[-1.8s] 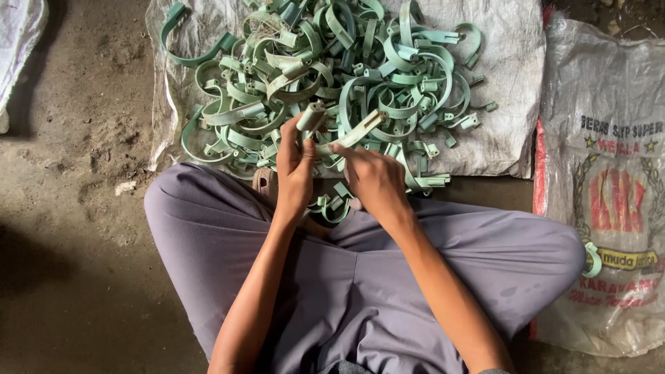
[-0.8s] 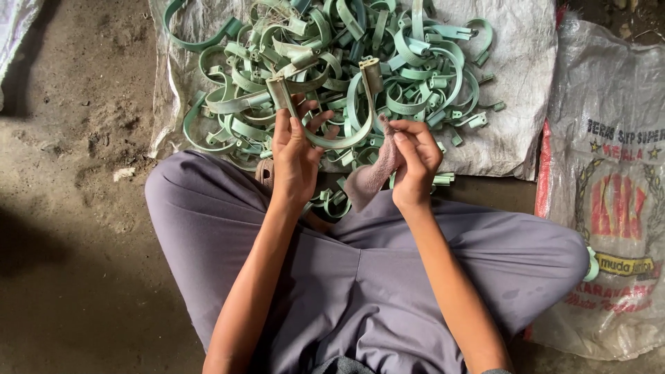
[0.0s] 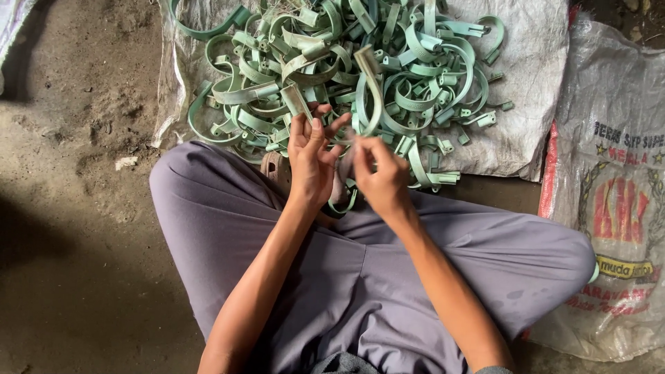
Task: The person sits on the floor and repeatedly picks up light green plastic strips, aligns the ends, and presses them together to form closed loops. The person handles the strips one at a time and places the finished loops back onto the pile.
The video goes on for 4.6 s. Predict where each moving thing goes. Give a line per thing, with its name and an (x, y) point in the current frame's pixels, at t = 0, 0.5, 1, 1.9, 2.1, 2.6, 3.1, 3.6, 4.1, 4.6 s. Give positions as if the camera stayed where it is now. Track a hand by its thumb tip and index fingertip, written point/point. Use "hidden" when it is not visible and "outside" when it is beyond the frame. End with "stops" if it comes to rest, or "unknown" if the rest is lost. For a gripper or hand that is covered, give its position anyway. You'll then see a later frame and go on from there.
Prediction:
light green curved plastic strip: (355, 137) (355, 139) (372, 158) (383, 131) (381, 130) (377, 124) (382, 123) (369, 128) (375, 132) (381, 135)
small pinkish cloth: (342, 175) (362, 161) (419, 133) (460, 145) (451, 144) (432, 144) (414, 143) (405, 148) (397, 152) (399, 155)
left hand: (316, 118)/(317, 107) (318, 115)/(319, 103) (334, 119)/(345, 100) (374, 149)/(379, 128) (377, 148)/(381, 127) (373, 150)/(377, 126) (380, 147)/(380, 128) (364, 154)/(366, 137) (370, 155)/(373, 133) (377, 154)/(380, 131)
right hand: (359, 147)/(354, 146) (391, 129)/(387, 125) (450, 116)/(450, 109) (401, 126)/(396, 127) (394, 128)/(393, 127) (374, 134)/(384, 130) (399, 126)/(399, 123) (383, 144)/(379, 134) (386, 139)/(386, 143) (386, 142)/(388, 144)

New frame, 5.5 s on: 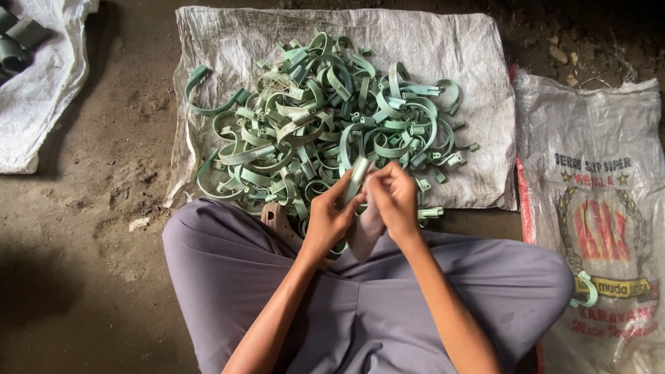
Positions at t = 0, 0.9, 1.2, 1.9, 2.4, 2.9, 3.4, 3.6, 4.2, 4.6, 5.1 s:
light green curved plastic strip: (355, 179) (359, 181) (364, 179) (360, 179) (358, 174) (299, 165) (300, 168) (301, 169) (304, 168) (308, 171) (308, 173)
small pinkish cloth: (366, 226) (370, 215) (378, 210) (373, 225) (373, 218) (432, 179) (366, 173) (362, 179) (355, 175) (368, 168) (364, 170)
left hand: (361, 195)/(352, 168) (360, 195)/(357, 170) (365, 195)/(363, 170) (362, 195)/(361, 171) (355, 195)/(357, 165) (339, 193)/(361, 169) (341, 192)/(360, 170) (341, 192)/(360, 172) (344, 195)/(357, 187) (344, 201)/(358, 189) (344, 202)/(358, 190)
right hand: (369, 176)/(370, 178) (376, 167)/(379, 169) (379, 166)/(382, 168) (366, 182)/(367, 186) (361, 189)/(364, 191) (379, 173)/(372, 177) (387, 174)/(375, 178) (381, 181)/(368, 186) (376, 176)/(367, 183) (388, 167)/(378, 174) (382, 172)/(375, 180)

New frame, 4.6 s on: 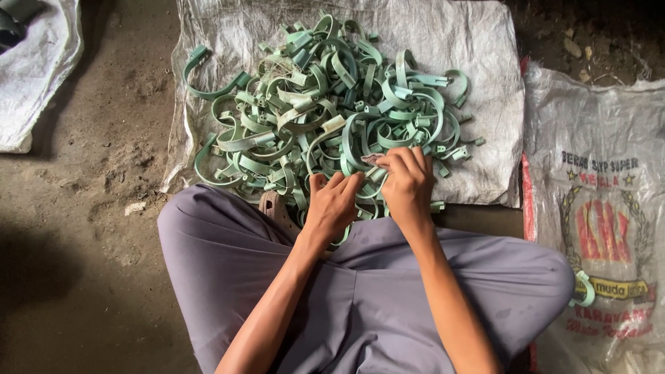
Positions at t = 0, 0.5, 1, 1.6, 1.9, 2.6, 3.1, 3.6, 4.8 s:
light green curved plastic strip: (309, 161) (309, 163) (310, 161) (365, 183) (349, 202) (360, 218) (349, 213) (362, 184) (348, 176)
small pinkish cloth: (371, 160) (367, 162) (364, 169) (403, 188) (379, 214) (382, 196) (388, 231) (380, 212) (382, 203)
left hand: (345, 193)/(360, 181) (345, 194)/(360, 182) (347, 193)/(362, 181) (351, 190)/(357, 170) (311, 161)/(332, 152) (337, 166)/(361, 164) (320, 159)/(344, 156) (329, 167)/(348, 172) (358, 186)/(353, 158)
right hand: (392, 160)/(381, 166) (385, 164)/(378, 172) (380, 170)/(375, 179) (428, 144)/(432, 144) (392, 167)/(395, 160) (351, 183)/(350, 181) (352, 209)/(354, 209) (397, 161)/(398, 158) (388, 167)/(388, 161)

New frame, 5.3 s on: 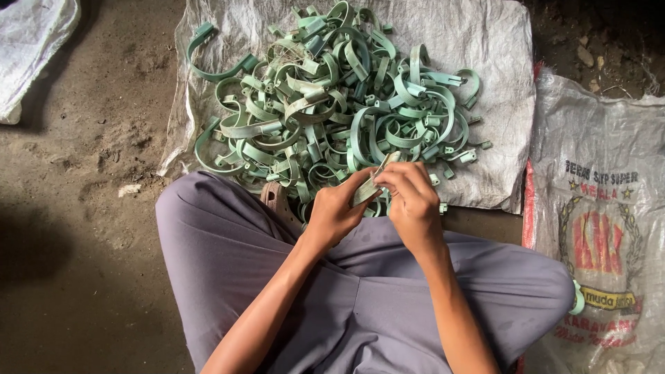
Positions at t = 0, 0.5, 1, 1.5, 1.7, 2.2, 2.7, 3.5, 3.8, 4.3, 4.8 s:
light green curved plastic strip: (367, 189) (365, 191) (368, 190) (371, 189) (368, 190) (372, 196) (395, 186) (375, 170) stops
small pinkish cloth: hidden hidden hidden hidden hidden (383, 181) (415, 196) (400, 191) stops
left hand: (374, 197)/(375, 173) (367, 194)/(371, 173) (370, 198)/(372, 175) (370, 199)/(376, 176) (376, 199)/(379, 177) (378, 204)/(373, 194) (384, 195)/(385, 176) (368, 179)/(366, 163) stops
right hand: (384, 175)/(377, 180) (385, 172)/(371, 182) (391, 176)/(377, 183) (397, 167)/(384, 178) (384, 172)/(381, 181) (390, 172)/(387, 178) (432, 154)/(428, 156) (414, 163)/(402, 170) (413, 165)/(398, 172) (405, 168)/(390, 176) (410, 161)/(397, 170)

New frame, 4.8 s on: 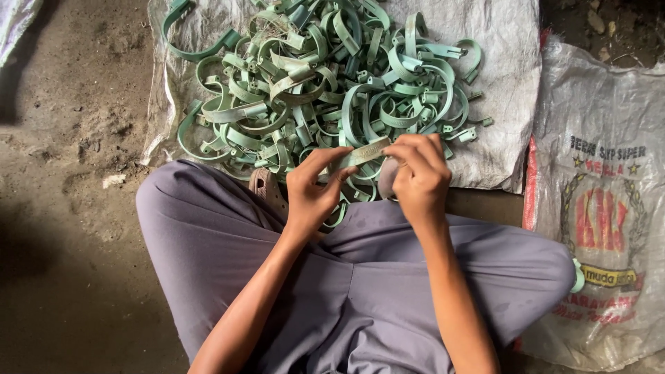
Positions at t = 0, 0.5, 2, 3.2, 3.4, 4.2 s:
right hand: (402, 144)/(388, 154) (406, 142)/(388, 152) (395, 146)/(393, 144) (395, 152)/(381, 164) (385, 157)/(374, 168) (384, 157)/(370, 168)

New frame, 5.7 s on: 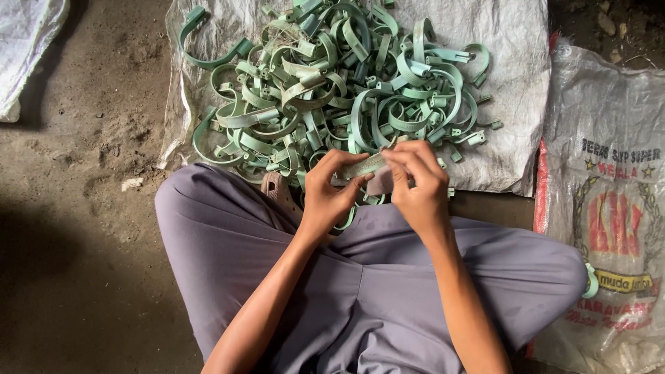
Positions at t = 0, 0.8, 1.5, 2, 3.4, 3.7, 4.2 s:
light green curved plastic strip: (363, 166) (358, 170) (384, 162) (381, 161) (368, 167) (366, 166) (376, 177)
small pinkish cloth: (381, 181) (382, 187) (400, 177) (407, 170) (388, 185) (388, 189) (396, 190)
left hand: (373, 172)/(368, 156) (371, 174)/(367, 155) (367, 175)/(365, 153) (368, 173)/(366, 155) (374, 185)/(371, 174) (374, 184)/(370, 175) (379, 186)/(375, 171)
right hand: (392, 154)/(383, 155) (386, 160)/(373, 172) (422, 140)/(417, 146) (414, 146)/(417, 145) (380, 176)/(376, 175) (376, 179)/(371, 181) (398, 157)/(397, 144)

